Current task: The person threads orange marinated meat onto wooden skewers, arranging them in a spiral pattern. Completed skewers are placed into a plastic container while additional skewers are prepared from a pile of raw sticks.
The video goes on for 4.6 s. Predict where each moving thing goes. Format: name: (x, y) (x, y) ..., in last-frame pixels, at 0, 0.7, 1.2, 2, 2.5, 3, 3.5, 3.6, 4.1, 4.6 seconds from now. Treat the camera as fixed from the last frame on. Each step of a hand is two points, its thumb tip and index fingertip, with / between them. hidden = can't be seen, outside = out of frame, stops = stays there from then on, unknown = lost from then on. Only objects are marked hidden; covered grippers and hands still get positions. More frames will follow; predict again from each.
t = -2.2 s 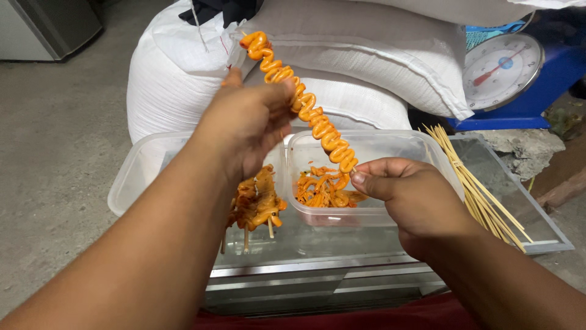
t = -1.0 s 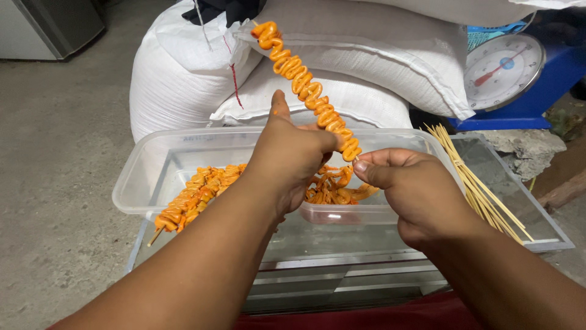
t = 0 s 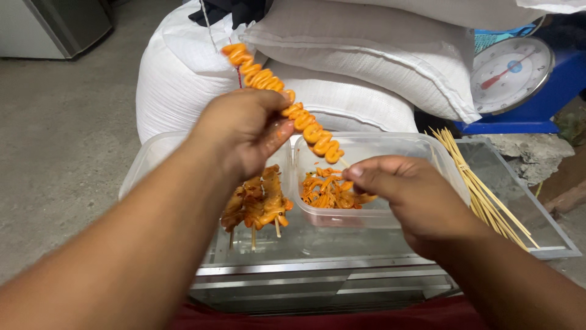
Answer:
wooden skewer threaded with orange meat: (287, 105) (231, 136) (296, 113) (334, 138) (361, 113) (362, 110) (359, 110) (354, 113) (352, 117) (357, 115)
left hand: (286, 96)/(289, 97) (230, 115)/(229, 120) (301, 112)/(298, 107) (280, 111)/(281, 112) (322, 172)/(327, 170) (299, 197)/(308, 191) (304, 193)/(309, 196) (304, 197)/(312, 194) (314, 170)/(314, 168) (309, 166)/(320, 164)
right hand: (360, 175)/(348, 178) (374, 173)/(370, 176) (357, 181)/(352, 182) (399, 179)/(403, 172) (413, 166)/(412, 163) (411, 166)/(411, 163) (407, 167)/(407, 165) (406, 169)/(408, 166) (406, 168)/(409, 166) (411, 166)/(411, 169)

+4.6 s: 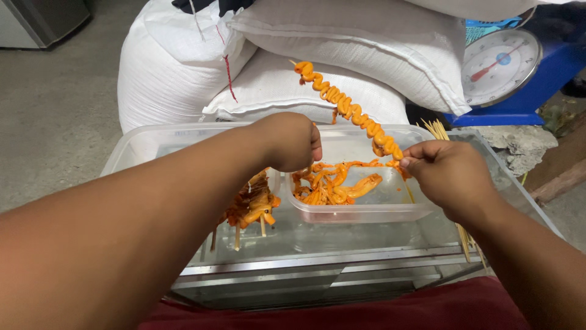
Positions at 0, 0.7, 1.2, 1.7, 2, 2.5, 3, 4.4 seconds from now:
wooden skewer threaded with orange meat: (349, 109) (360, 100) (359, 101) (360, 100) (359, 101) (362, 99) stops
pile of orange marinated meat strips: (327, 187) (325, 188) (341, 194) (321, 204) (325, 202) (331, 200) (321, 195) (333, 194)
left hand: (300, 163)/(312, 160) (312, 168)/(325, 166) (317, 199)/(326, 200) (327, 210)/(354, 213) (322, 201)/(334, 209) (306, 199)/(322, 211) (318, 181)/(332, 181) (337, 193)/(359, 183)

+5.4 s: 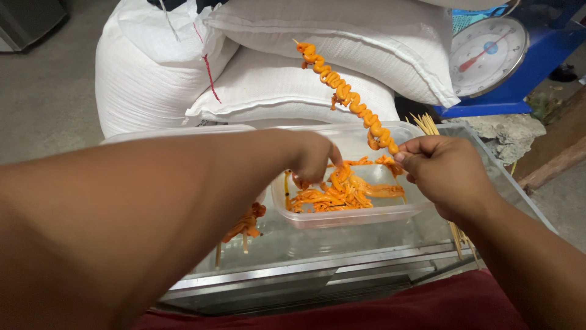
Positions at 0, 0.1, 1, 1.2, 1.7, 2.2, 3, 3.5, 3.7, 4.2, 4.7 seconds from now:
wooden skewer threaded with orange meat: (349, 97) (348, 97) (346, 98) (346, 98) (344, 100) (350, 95) (358, 87) stops
pile of orange marinated meat strips: (337, 192) (339, 195) (334, 193) (333, 193) (334, 193) (338, 201) (317, 197) (309, 207) (315, 199) (313, 195) (332, 194)
left hand: (308, 178)/(334, 168) (313, 204)/(345, 184) (315, 175)/(321, 171) (316, 174)/(317, 166) (313, 168)/(322, 159) (322, 208)/(364, 198) (318, 188)/(318, 180) (315, 213)/(333, 211) (324, 191)/(329, 192) (334, 172)/(332, 176) (283, 214)/(316, 221)

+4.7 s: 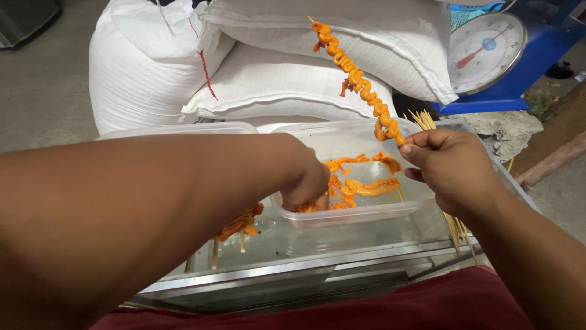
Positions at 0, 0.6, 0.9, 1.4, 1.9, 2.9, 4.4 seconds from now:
wooden skewer threaded with orange meat: (358, 81) (358, 80) (357, 82) (358, 81) (356, 83) (356, 83) (350, 91)
pile of orange marinated meat strips: (331, 192) (315, 189) (324, 192) (323, 192) (324, 193) (337, 205) (312, 185)
left hand: (282, 212)/(315, 220) (332, 157)/(342, 142) (290, 201)/(299, 197) (305, 191)/(310, 192) (300, 199)/(313, 196) (327, 209)/(358, 214) (310, 139)/(312, 136)

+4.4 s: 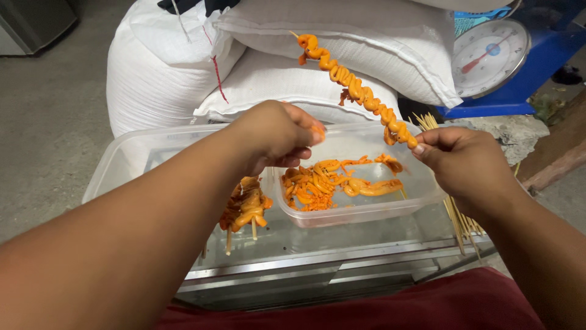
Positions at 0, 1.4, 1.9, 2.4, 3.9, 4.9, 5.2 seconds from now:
wooden skewer threaded with orange meat: (359, 93) (343, 124) (342, 124) (344, 121) (347, 109) (358, 102) (359, 103)
small orange meat piece: (317, 137) (256, 90) (261, 90) (264, 91) hidden hidden hidden
left hand: (319, 139)/(321, 136) (257, 95)/(252, 74) (262, 100)/(259, 87) (263, 99)/(263, 90) (273, 70)/(282, 83) (318, 149)/(328, 149) (304, 175)/(310, 172)
right hand: (416, 149)/(414, 146) (416, 157)/(414, 152) (415, 157)/(414, 153) (419, 153)/(417, 147) (422, 147)/(423, 139) (428, 147)/(430, 140) (429, 148)/(431, 140)

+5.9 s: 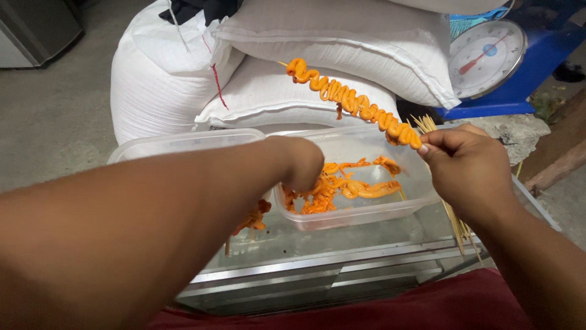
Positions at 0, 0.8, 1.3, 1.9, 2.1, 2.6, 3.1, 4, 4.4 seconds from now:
pile of orange marinated meat strips: (322, 192) (325, 187) (326, 189) (327, 197) (329, 197) (352, 199) (358, 201) (350, 198) (350, 198)
left hand: (306, 186)/(304, 183) (301, 184)/(302, 175) (295, 191)/(296, 181) (343, 190)/(316, 184) (339, 190)/(321, 186) (341, 166)/(352, 172) (336, 188)/(336, 191) (315, 110)/(319, 110) (273, 82)/(276, 74)
right hand: (421, 150)/(423, 142) (419, 148)/(421, 141) (418, 148)/(420, 143) (418, 148)/(420, 143) (416, 151)/(417, 147) (416, 155)/(417, 152) (413, 158)/(413, 155) (415, 153)/(414, 149) (415, 153)/(418, 148)

